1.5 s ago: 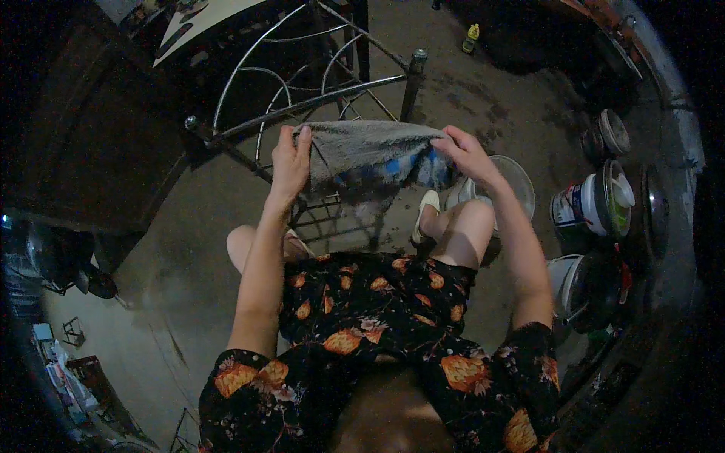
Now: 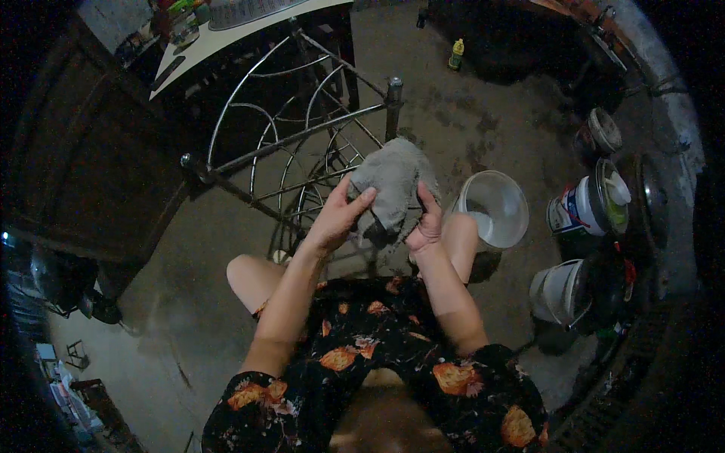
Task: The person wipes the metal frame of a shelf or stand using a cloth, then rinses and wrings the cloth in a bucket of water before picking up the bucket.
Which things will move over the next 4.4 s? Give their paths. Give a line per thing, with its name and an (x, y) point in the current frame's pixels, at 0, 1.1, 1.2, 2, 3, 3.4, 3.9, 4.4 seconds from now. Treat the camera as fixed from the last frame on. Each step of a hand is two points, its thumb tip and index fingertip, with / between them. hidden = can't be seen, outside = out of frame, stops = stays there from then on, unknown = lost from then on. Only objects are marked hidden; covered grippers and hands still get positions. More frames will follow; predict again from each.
gray cleaning cloth: (391, 190) (391, 91) (398, 91) (398, 88) (390, 79) (384, 80) (402, 85) (421, 133)
left hand: (376, 192)/(373, 173) (210, 158)/(215, 161) (211, 157)/(216, 161) (210, 159)/(212, 160) (208, 165)/(209, 165) (211, 160)/(211, 160) stops
right hand: (429, 180)/(409, 168) (398, 89)/(391, 69) (406, 91)/(401, 71) (401, 102)/(397, 72) (390, 98)/(404, 67) (394, 91)/(402, 75) (399, 94)/(406, 70) (440, 108)/(430, 102)

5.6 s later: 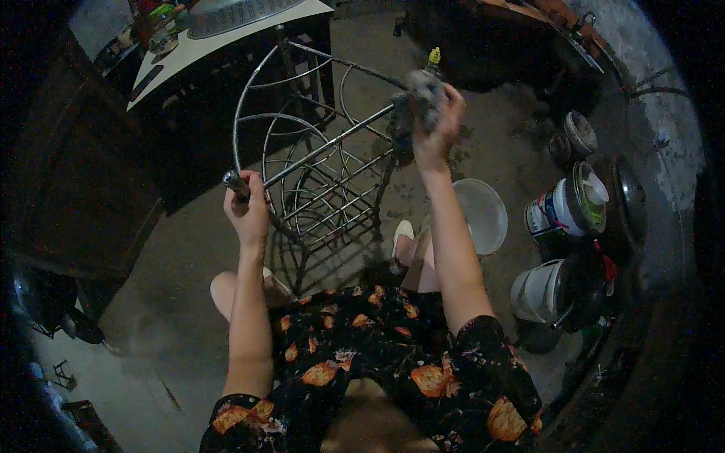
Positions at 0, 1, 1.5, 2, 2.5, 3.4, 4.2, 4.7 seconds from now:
gray cleaning cloth: (420, 104) (457, 126) (368, 141) (361, 159) (311, 175) (317, 185) (301, 140) (284, 170)
chrome corner shelf rack: (321, 156) (325, 159) (299, 150) (305, 136) (341, 150) (303, 152) (301, 171) (311, 169)
left hand: (253, 175)/(255, 177) (221, 170)/(221, 162) (201, 108)/(192, 108) (338, 186)/(271, 161) (257, 166)/(246, 135) (207, 178)/(213, 159) (221, 159)/(241, 158) (213, 171)/(240, 152)
right hand: (417, 113)/(428, 97) (478, 101)/(455, 98) (363, 146)/(358, 139) (341, 162)/(345, 154) (304, 193)/(297, 180) (307, 200)/(323, 162) (333, 155)/(308, 134) (307, 170)/(288, 154)

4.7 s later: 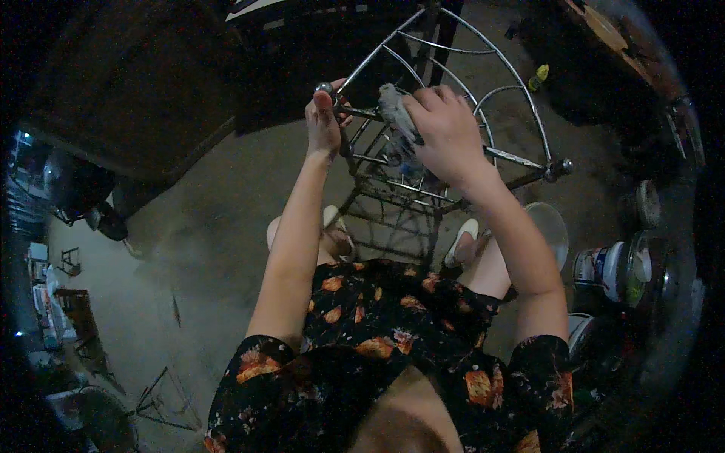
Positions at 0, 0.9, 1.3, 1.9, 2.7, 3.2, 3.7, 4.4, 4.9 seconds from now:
gray cleaning cloth: (397, 116) (383, 126) (421, 103) (479, 94) (491, 85) (387, 93) (436, 81) (446, 125) (404, 134)
chrome corner shelf rack: (421, 127) (417, 126) (422, 118) (414, 117) (418, 122) (422, 117) (420, 122) (415, 112) (420, 111)
left hand: (319, 90)/(348, 85) (330, 93)/(342, 78) (323, 95)/(338, 79) (339, 91)/(337, 73) (329, 91)/(343, 95) (331, 92)/(343, 99) (325, 89)/(333, 80) (347, 89)/(344, 75) (350, 88)/(341, 76)
right hand: (421, 125)/(408, 101) (398, 111)/(360, 88) (374, 109)/(357, 92) (491, 106)/(483, 83) (503, 108)/(490, 88) (404, 111)/(394, 72) (465, 114)/(444, 94) (471, 116)/(461, 112) (412, 125)/(413, 104)

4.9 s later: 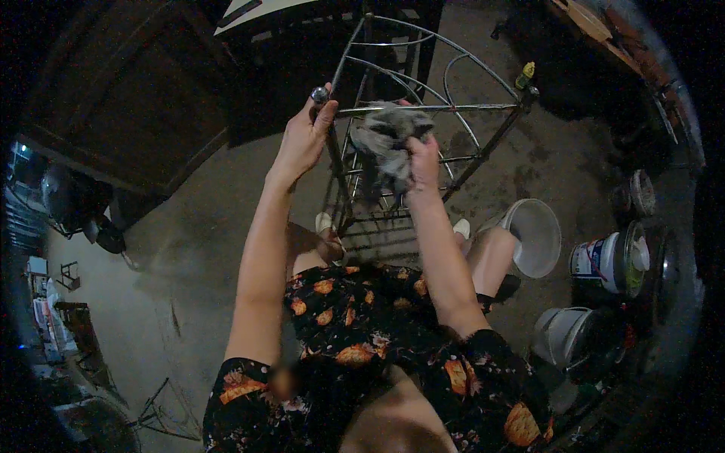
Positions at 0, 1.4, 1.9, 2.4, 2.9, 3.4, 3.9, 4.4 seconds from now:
gray cleaning cloth: (390, 143) (365, 133) (374, 137) (396, 145) (367, 151) (473, 133) (341, 132) (346, 128)
left hand: (336, 102)/(327, 89) (330, 105)/(321, 96) (333, 106)/(325, 100) (326, 106)/(320, 106) (324, 107)/(314, 106) (327, 109)/(325, 112) (330, 108)/(322, 111) (331, 107)/(320, 117)
right hand: (397, 134)/(398, 113) (381, 120)/(374, 120) (390, 131)/(382, 118) (413, 126)/(402, 116) (388, 124)/(377, 124) (497, 114)/(486, 111) (340, 145)/(345, 134) (335, 143)/(341, 119)

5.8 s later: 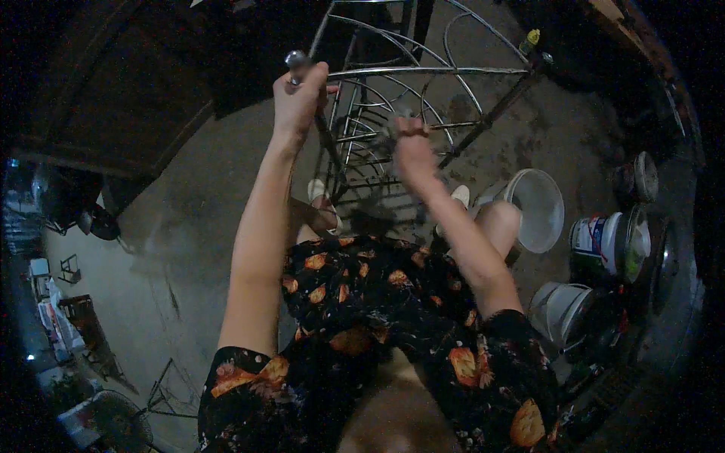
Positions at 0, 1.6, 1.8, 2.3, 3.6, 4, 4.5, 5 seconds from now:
gray cleaning cloth: (399, 127) (471, 125) (424, 127) (393, 127) (451, 165) (421, 146) (394, 161) (345, 155)
chrome corner shelf rack: (397, 96) (397, 99) (386, 96) (413, 92) (402, 94) (394, 95) (392, 98) (386, 95)
left hand: (325, 64)/(325, 81) (346, 125)/(348, 116) (342, 125)/(343, 111) (341, 125)/(343, 114) (345, 124)/(345, 110) (346, 128)/(348, 114) (347, 128)/(347, 111) (342, 128)/(340, 106)
right hand: (403, 140)/(400, 124) (477, 139)/(475, 121) (429, 149)/(428, 123) (401, 145)/(391, 129) (466, 160)/(466, 152) (450, 135)/(431, 131) (424, 150)/(414, 143) (355, 149)/(350, 143)

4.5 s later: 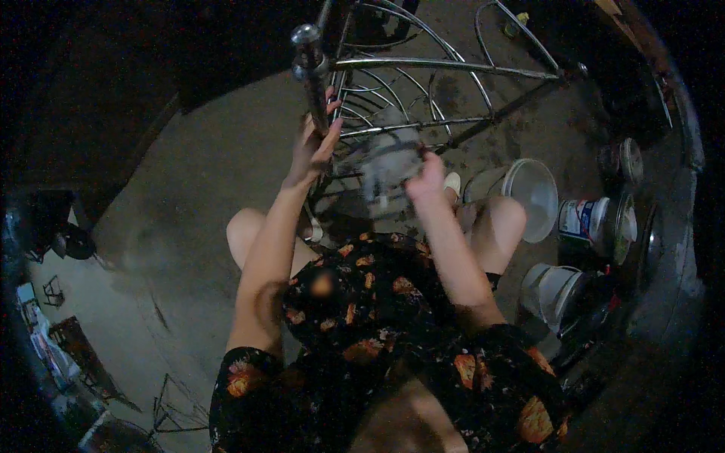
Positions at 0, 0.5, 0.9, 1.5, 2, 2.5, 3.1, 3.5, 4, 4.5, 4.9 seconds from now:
gray cleaning cloth: (391, 156) (338, 154) (464, 130) (343, 161) (343, 105) (365, 121) (394, 143) (359, 179) (310, 92) (308, 91) (309, 119)
chrome corner shelf rack: (408, 93) (403, 90) (412, 84) (411, 85) (408, 81) (401, 76) (418, 83) (418, 83) (426, 81) (426, 81) (419, 82)
left hand: (342, 123)/(341, 103) (336, 124)/(333, 98) (334, 123)/(331, 93) (342, 141)/(334, 98) (305, 129)/(314, 120) (313, 125)/(318, 113) (295, 131)/(301, 129) (341, 189)/(355, 179) (338, 135)/(318, 109) (318, 131)/(317, 94) (326, 130)/(315, 107)
right hand: (425, 144)/(413, 137) (350, 147)/(344, 140) (477, 125)/(466, 120) (346, 144)/(344, 142) (342, 118)/(351, 99) (327, 75)/(325, 59) (419, 144)/(410, 125) (370, 196)/(372, 172) (318, 106)/(329, 90) (319, 101)/(329, 87) (317, 102)/(332, 94)

